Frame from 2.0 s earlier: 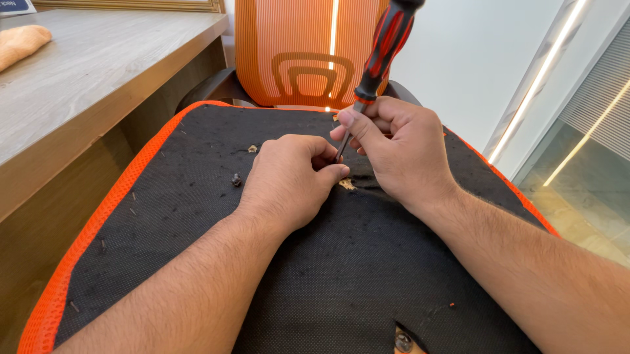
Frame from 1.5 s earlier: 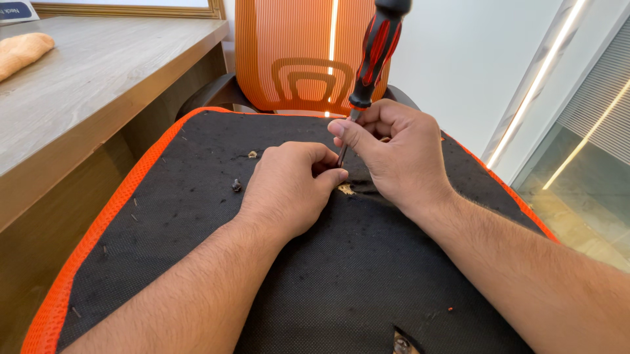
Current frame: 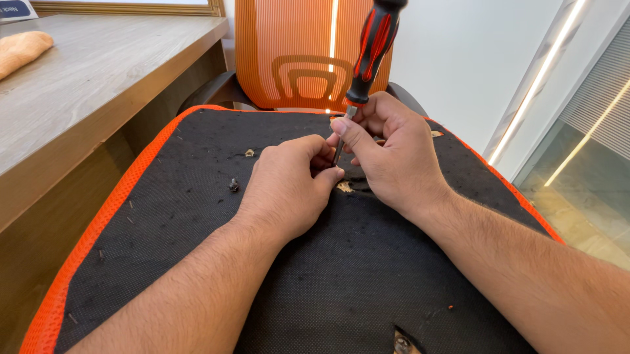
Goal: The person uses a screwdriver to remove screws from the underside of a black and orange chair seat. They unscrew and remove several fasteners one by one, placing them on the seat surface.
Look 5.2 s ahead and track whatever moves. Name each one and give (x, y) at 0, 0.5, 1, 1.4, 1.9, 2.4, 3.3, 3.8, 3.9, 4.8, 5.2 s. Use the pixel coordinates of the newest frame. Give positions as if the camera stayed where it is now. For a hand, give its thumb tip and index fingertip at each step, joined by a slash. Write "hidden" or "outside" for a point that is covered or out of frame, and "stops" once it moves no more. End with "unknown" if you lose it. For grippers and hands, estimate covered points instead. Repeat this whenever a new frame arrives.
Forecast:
red and black screwdriver: (363, 80) (362, 83) (368, 84) (363, 84) (369, 85) (361, 85) (370, 84) (355, 84) (352, 84) (375, 91) (365, 87)

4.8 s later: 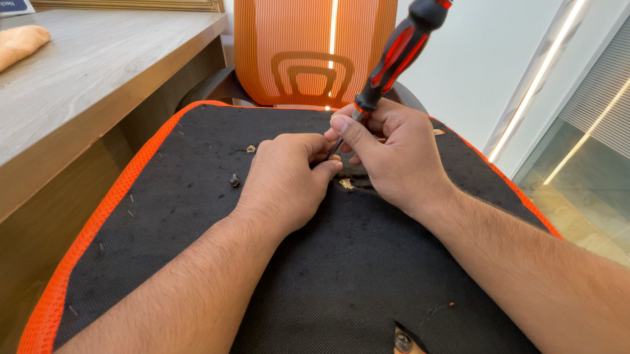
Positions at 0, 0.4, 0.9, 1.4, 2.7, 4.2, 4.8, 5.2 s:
red and black screwdriver: (376, 87) (366, 83) (367, 82) (360, 82) (370, 86) (378, 97) (372, 99) (360, 98)
small black screw: hidden hidden hidden hidden (333, 171) (340, 174) (342, 179) (344, 180)
left hand: (338, 162)/(332, 152) (343, 171)/(339, 149) (343, 173)/(341, 135) (343, 171)/(339, 154) (341, 177)/(341, 153) (319, 169)/(336, 153) (335, 175)/(334, 170) (336, 179)/(334, 177)
right hand: (339, 120)/(338, 125) (346, 116)/(337, 120) (344, 115)/(339, 133) (338, 123)/(341, 136) (340, 120)/(339, 131) (347, 122)/(347, 136) (344, 126)/(346, 140) (337, 133)/(341, 147)

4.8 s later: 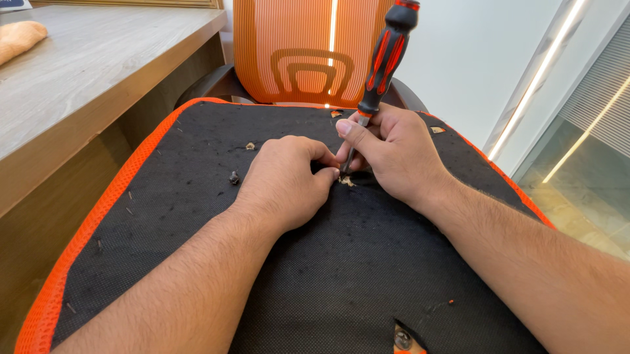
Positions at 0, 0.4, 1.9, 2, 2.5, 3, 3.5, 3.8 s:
red and black screwdriver: (373, 95) (361, 94) (360, 92) (362, 91) (354, 93) (399, 102) (407, 116) (407, 114)
left hand: (335, 172)/(334, 166) (337, 175)/(334, 173) (347, 172)/(339, 174) (346, 173)/(338, 177) (345, 175)/(337, 176) stops
right hand: (345, 122)/(347, 137) (337, 129)/(342, 143) (338, 128)/(347, 142) (340, 127)/(342, 139) (335, 129)/(340, 139) (403, 75)/(373, 87) (405, 85)/(403, 93) (407, 87)/(403, 99)

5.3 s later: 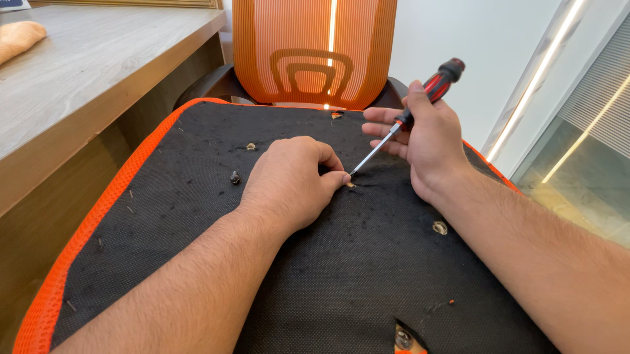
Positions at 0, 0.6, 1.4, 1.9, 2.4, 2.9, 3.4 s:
red and black screwdriver: (411, 112) (412, 112) (408, 105) (405, 108) (398, 104) (395, 111) (398, 107)
right hand: (422, 81)/(403, 99) (424, 81)/(404, 100) (408, 82)/(393, 102) (402, 87)/(389, 107) (388, 94)/(380, 117) stops

